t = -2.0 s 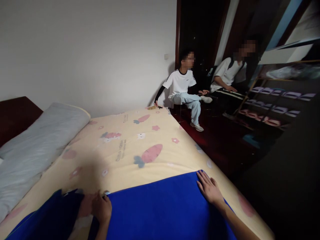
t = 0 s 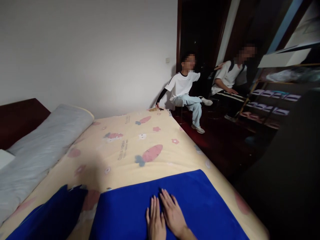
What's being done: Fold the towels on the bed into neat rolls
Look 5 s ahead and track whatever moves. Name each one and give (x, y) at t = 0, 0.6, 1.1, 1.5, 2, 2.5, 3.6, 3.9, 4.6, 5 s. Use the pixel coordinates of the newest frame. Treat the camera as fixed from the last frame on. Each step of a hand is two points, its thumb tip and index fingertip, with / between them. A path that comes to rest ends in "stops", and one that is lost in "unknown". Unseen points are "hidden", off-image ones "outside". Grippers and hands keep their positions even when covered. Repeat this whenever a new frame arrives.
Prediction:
left hand: (160, 213)/(157, 198) (104, 239)/(92, 235) (158, 237)/(154, 218) outside (155, 226)/(155, 209) (114, 227)/(109, 217) (107, 201)/(104, 192) (149, 195)/(150, 183) (153, 181)/(153, 179) (153, 181)/(153, 182)
right hand: (164, 207)/(159, 194) (221, 219)/(222, 205) (166, 233)/(163, 215) (225, 222)/(224, 207) (167, 227)/(160, 212) (203, 207)/(202, 194) (198, 180)/(199, 171) (168, 217)/(163, 201) (136, 187)/(135, 183) (132, 176)/(132, 172)

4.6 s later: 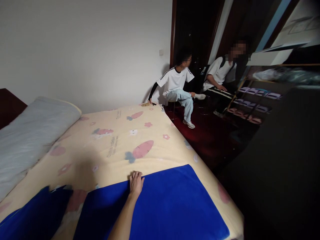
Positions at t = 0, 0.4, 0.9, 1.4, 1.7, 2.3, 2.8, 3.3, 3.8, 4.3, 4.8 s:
blue towel: (149, 207) (150, 205) (148, 201) (120, 236) outside outside outside (142, 237) (143, 192) (150, 203) (149, 204)
left hand: (142, 177)/(143, 175) (143, 177)/(143, 177) (134, 165)/(131, 169) (53, 218)/(58, 206) outside outside outside (83, 214)/(83, 209) outside/(109, 238) outside unknown
right hand: (124, 185)/(124, 180) (120, 174)/(120, 170) (143, 201)/(144, 193) (190, 202)/(186, 185) (202, 222)/(190, 200) (204, 230)/(192, 199) (208, 222)/(199, 203) (181, 188)/(182, 184) (184, 214)/(186, 209) (194, 237)/(189, 236) outside

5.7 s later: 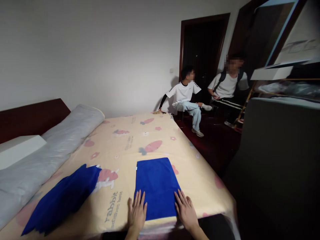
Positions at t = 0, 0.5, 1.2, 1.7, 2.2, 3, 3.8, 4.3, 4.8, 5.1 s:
left hand: (145, 203)/(145, 192) (147, 204)/(147, 192) (144, 196)/(145, 186) (147, 188)/(151, 179) (151, 181)/(155, 173) (147, 170)/(147, 164) (149, 170)/(149, 163) (154, 174)/(155, 166) (146, 185)/(147, 176) (154, 193)/(154, 182)
right hand: (175, 203)/(173, 192) (171, 201)/(170, 190) (170, 191)/(169, 182) (164, 187)/(162, 179) (160, 184)/(158, 175) (161, 168)/(161, 163) (158, 168)/(158, 163) (158, 172)/(156, 166) (166, 181)/(165, 174) (161, 192)/(156, 183)

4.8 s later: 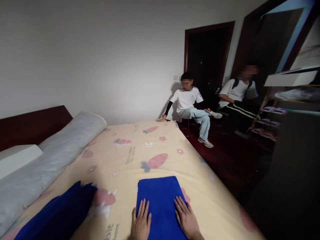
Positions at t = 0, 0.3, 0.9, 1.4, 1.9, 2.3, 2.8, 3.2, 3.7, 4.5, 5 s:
left hand: (148, 214)/(149, 201) (158, 228)/(158, 212) outside/(136, 233) outside/(160, 237) outside/(144, 236) outside/(159, 230) (153, 239)/(152, 221) (142, 230)/(142, 214) (153, 198)/(153, 188) (157, 203)/(158, 190) outside/(162, 227)
right hand: (173, 211)/(172, 200) (167, 228)/(161, 213) outside/(182, 226) outside/(167, 234) outside/(190, 226) outside/(163, 228) (169, 236)/(164, 220) (181, 220)/(179, 207) (162, 202)/(159, 191) (165, 202)/(161, 191) outside/(167, 231)

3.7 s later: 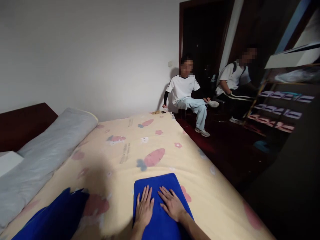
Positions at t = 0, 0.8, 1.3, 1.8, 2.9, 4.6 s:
blue towel: (160, 209) (160, 209) (160, 209) (161, 213) (160, 214) (161, 216)
left hand: (151, 199)/(151, 188) (156, 204)/(156, 190) outside/(162, 233) outside outside outside
right hand: (161, 204)/(157, 191) (165, 202)/(159, 190) outside/(167, 236) outside outside outside

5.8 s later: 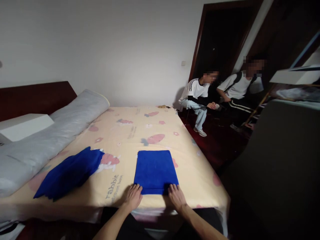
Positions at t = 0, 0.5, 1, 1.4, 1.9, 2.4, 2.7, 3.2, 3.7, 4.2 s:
left hand: (140, 192)/(142, 187) (141, 190)/(142, 187) (142, 190)/(142, 189) (165, 208)/(169, 194) (141, 199)/(145, 188) (136, 197)/(140, 190) (135, 195)/(140, 190) (133, 191)/(139, 189) (133, 196)/(138, 194) (136, 191)/(137, 189)
right hand: (170, 194)/(166, 190) (150, 203)/(148, 191) (170, 201)/(169, 189) (170, 201)/(169, 188) (170, 199)/(169, 188) (177, 198)/(171, 188) (179, 196)/(174, 188) (179, 190)/(174, 186) (181, 196)/(177, 193) (180, 191)/(179, 190)

